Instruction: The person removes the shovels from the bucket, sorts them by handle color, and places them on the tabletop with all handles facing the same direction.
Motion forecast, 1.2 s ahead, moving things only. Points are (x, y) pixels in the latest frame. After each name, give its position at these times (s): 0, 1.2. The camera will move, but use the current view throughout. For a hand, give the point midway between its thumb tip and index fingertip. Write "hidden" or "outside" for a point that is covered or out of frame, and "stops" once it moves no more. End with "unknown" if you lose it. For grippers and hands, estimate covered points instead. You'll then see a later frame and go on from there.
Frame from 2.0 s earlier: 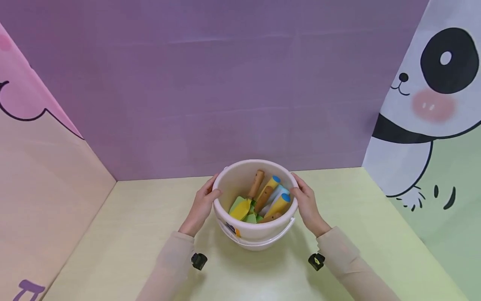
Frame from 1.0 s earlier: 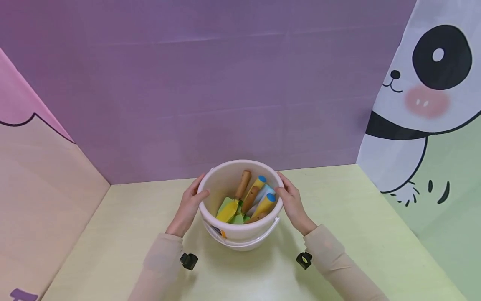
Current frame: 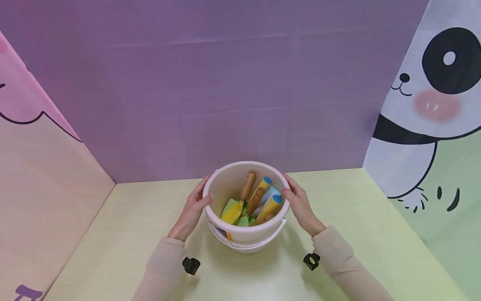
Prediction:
right hand: (275, 180) (239, 176)

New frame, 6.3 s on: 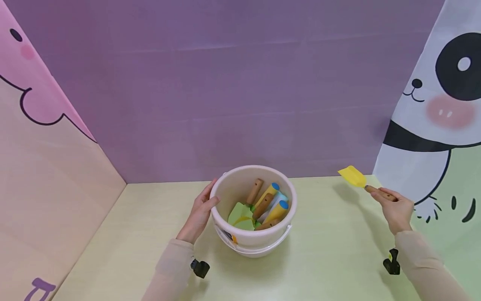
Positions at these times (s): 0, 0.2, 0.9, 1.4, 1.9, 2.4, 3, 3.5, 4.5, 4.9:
yellow shovel with wooden handle: (367, 187) (370, 190) (374, 200) (371, 197) (368, 195) (369, 195) (368, 195) (368, 195) (359, 186) (359, 186)
right hand: (364, 187) (367, 191) (371, 202) (366, 199) (365, 199) (364, 200) (365, 200) (367, 199) (333, 166) (301, 166)

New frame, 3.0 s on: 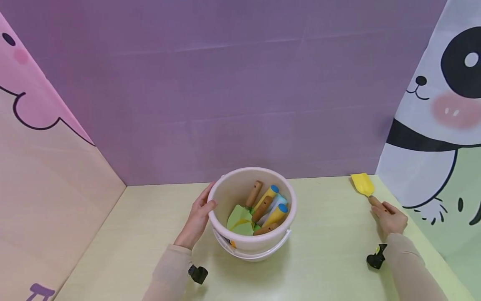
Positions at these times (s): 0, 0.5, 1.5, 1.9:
yellow shovel with wooden handle: (371, 196) (370, 197) (360, 189) (360, 189)
right hand: (368, 201) (370, 201) (334, 167) (301, 168)

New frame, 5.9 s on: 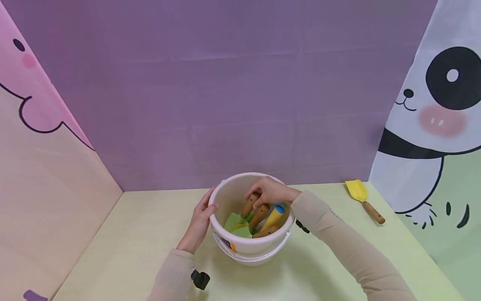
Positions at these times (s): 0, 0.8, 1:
right hand: (242, 201) (244, 211) (244, 210)

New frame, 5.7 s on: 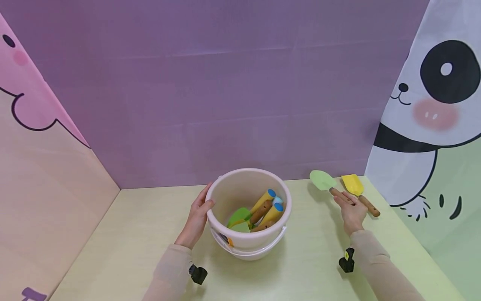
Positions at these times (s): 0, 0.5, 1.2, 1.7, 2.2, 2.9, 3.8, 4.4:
light green trowel with wooden handle: (332, 190) (336, 195) (340, 199) stops
right hand: (330, 192) (333, 197) (336, 201) stops

